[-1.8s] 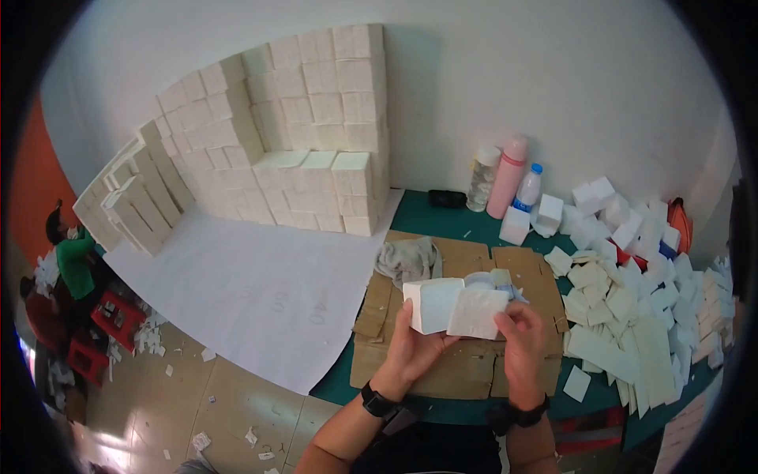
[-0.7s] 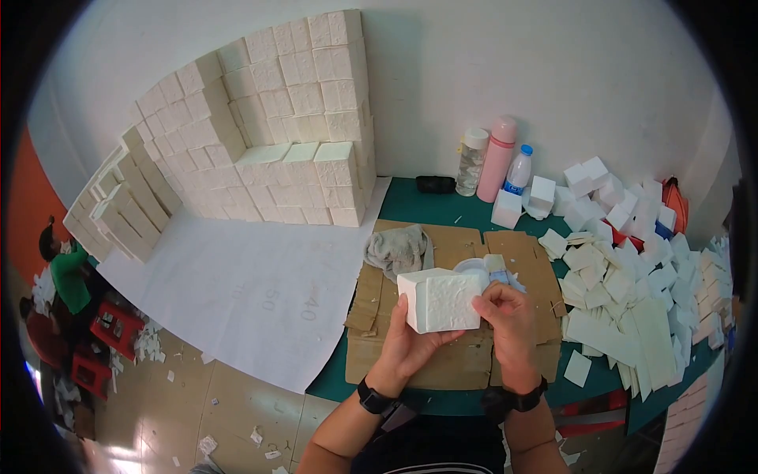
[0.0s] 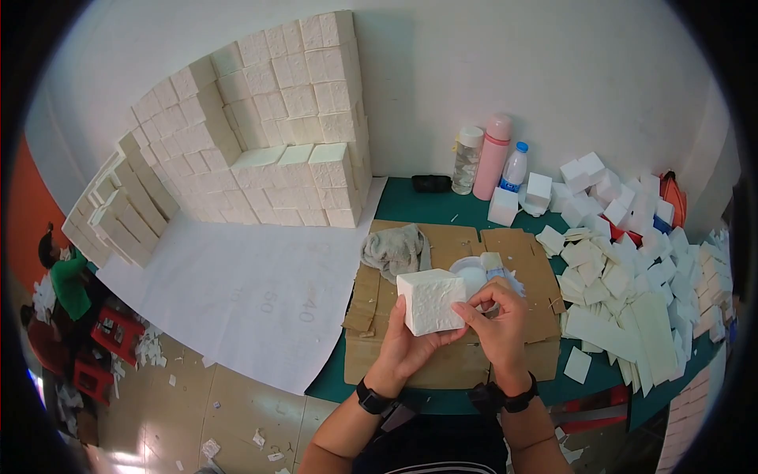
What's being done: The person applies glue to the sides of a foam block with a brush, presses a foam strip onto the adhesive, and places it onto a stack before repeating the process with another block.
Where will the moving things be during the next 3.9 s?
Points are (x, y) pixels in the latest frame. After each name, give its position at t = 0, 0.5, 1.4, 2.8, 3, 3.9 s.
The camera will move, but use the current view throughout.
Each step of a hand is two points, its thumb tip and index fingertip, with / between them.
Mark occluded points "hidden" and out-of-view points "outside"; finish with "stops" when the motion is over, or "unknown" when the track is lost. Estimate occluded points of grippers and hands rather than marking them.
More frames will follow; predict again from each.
white foam block: (428, 300) (429, 301) (426, 300) (445, 315) (462, 319) (473, 354)
textured square foam sheet: (578, 365) (578, 365) (578, 365) (582, 361) (584, 354) (482, 352)
left hand: (396, 292)/(439, 280) (400, 293)/(440, 281) (392, 297)/(437, 289) (443, 328)/(425, 277) (464, 338)/(431, 276) (475, 369)/(461, 312)
right hand: (455, 308)/(472, 309) (447, 323)/(465, 291) (401, 368)/(414, 311) (575, 376)/(579, 368) (583, 372)/(587, 365) (486, 374)/(485, 371)

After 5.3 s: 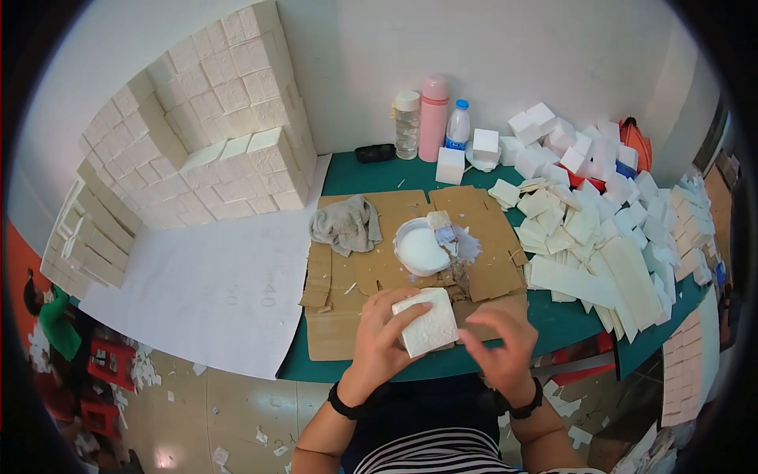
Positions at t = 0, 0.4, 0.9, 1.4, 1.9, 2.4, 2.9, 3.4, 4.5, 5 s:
white foam block: (424, 324) (427, 325) (429, 329) (428, 329) (422, 331) (434, 316) (356, 309) (179, 168) (186, 147) (186, 148)
textured square foam sheet: (425, 321) (429, 323) (432, 328) (432, 328) (427, 330) (437, 313) (348, 304) (170, 160) (180, 139) (180, 139)
left hand: (429, 341)/(427, 304) (433, 343)/(427, 305) (436, 345)/(431, 309) (437, 347)/(431, 309) (435, 345)/(418, 293) (432, 334)/(416, 282) (376, 335)/(326, 266) (187, 171)/(157, 153) (192, 160)/(178, 154) (211, 198)/(207, 181)
right hand: (463, 335)/(469, 325) (454, 347)/(475, 333) (451, 354)/(459, 338) (451, 356)/(458, 334) (417, 374)/(434, 313) unknown

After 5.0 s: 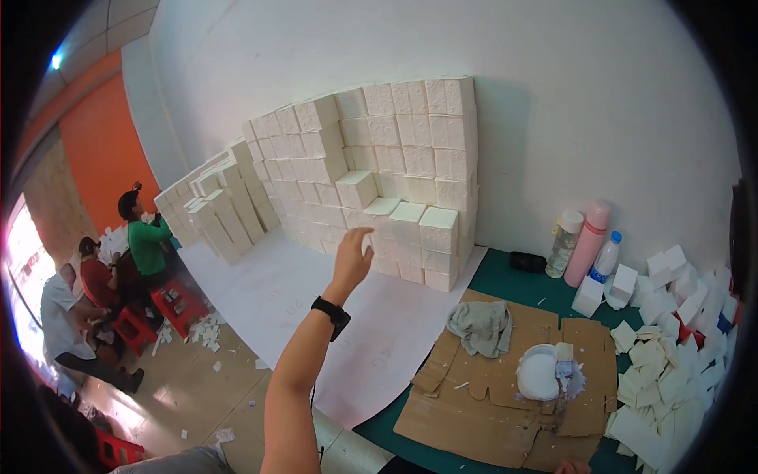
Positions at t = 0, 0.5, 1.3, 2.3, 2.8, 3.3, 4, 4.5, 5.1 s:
white foam block: (589, 297) (589, 297) (589, 297) (589, 297) (589, 297) (589, 297) (586, 297) (584, 296) (544, 354)
grey cloth rag: (480, 327) (480, 327) (480, 327) (480, 327) (488, 328) (501, 334) (478, 323) stops
left hand: (368, 247)/(370, 231) (380, 244)/(369, 237) (375, 244)/(375, 240) (448, 330)/(451, 309) (483, 316)/(477, 314) (498, 320)/(499, 304) (439, 332)/(490, 327) (437, 340)/(500, 336) (514, 397)/(504, 330)
right hand: (562, 466)/(566, 461) (561, 466)/(565, 459) (560, 465)/(564, 460) (561, 469)/(561, 468) (562, 472)/(565, 469) (611, 456)/(611, 452) (593, 309)/(600, 279) (586, 308)/(590, 274) (562, 379)/(563, 325)

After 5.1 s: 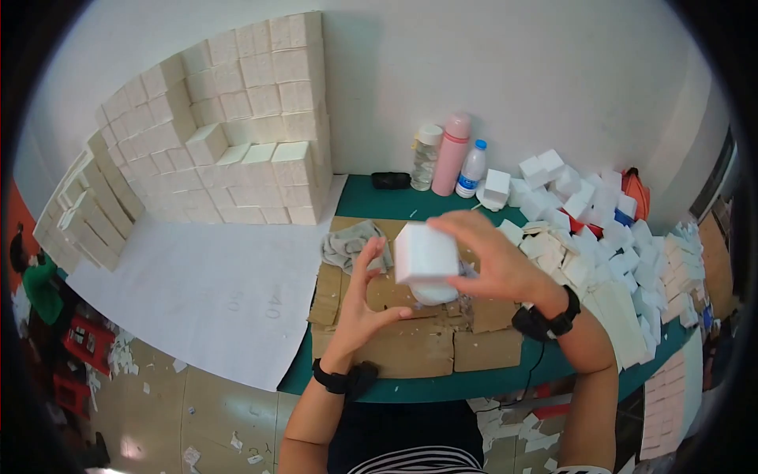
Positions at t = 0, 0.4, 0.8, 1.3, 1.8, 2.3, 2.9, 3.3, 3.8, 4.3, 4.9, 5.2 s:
white foam block: (426, 254) (385, 262) (384, 268) (387, 269) (387, 270) (391, 273) (412, 287) stops
glue brush: (464, 303) (464, 303) (478, 271) (446, 291) (472, 280) (494, 284) (492, 275) (492, 282) (493, 281) (493, 293) (483, 288) (501, 279)
left hand: (412, 304)/(378, 241) (406, 294)/(373, 240) (399, 291)/(367, 248) (402, 292)/(375, 250) (402, 291)/(375, 250) (404, 295)/(379, 250) (415, 311)/(396, 261) (413, 312)/(398, 266) stops
right hand: (455, 275)/(437, 221) (483, 301)/(469, 277) (491, 291)/(491, 272) (453, 311)/(451, 294) (479, 285)/(482, 275) (511, 289)/(512, 280) (528, 275)/(528, 269) (518, 284)/(519, 280) (516, 284)/(517, 281) (521, 297)/(525, 295) (510, 292)/(513, 290) (523, 285)/(525, 282)

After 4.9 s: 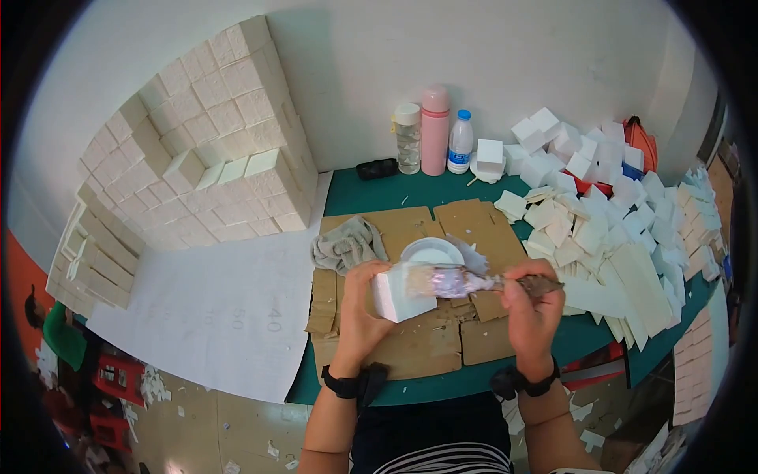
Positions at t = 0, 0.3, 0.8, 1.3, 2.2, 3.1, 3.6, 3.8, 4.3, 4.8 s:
glue brush: (474, 282) (496, 266) (495, 283) (495, 288) (471, 289) (486, 276) (470, 304) (480, 298) (464, 306) (461, 307)
left hand: (406, 310)/(385, 270) (404, 310)/(380, 269) (410, 314)/(376, 266) (405, 318)/(369, 260) (405, 324)/(383, 262) (402, 320)/(376, 262) (408, 323)/(374, 256) (408, 323)/(374, 256) (407, 326)/(386, 263) (409, 327)/(383, 260)
right hand: (506, 283)/(509, 280) (522, 271)/(524, 267) (519, 295)/(525, 288) (522, 293)/(529, 287) (514, 282)/(518, 277) (511, 277)/(514, 268) (501, 332)/(507, 308) (504, 324)/(510, 300) (500, 297)/(503, 289) (501, 298)/(506, 291)

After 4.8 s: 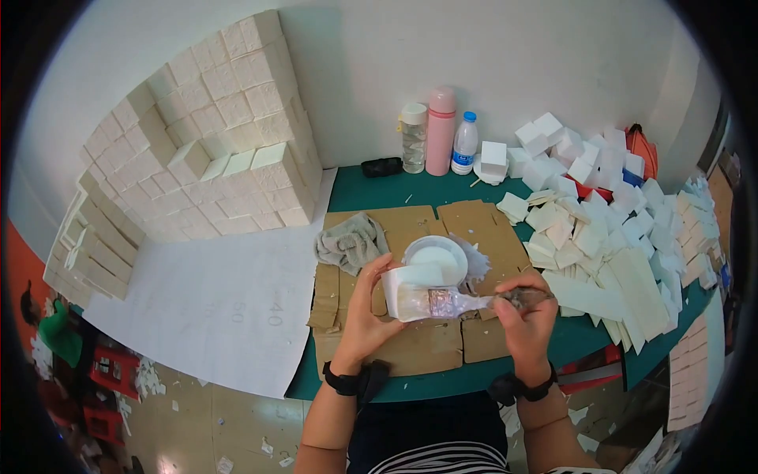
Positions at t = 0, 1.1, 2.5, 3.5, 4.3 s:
glue brush: (467, 302) (516, 287) (494, 283) (497, 286) (500, 292)
right hand: (505, 294)/(511, 287) (545, 281)/(550, 278) (513, 291)/(524, 279) (530, 283)/(535, 277) (520, 300)/(532, 288)

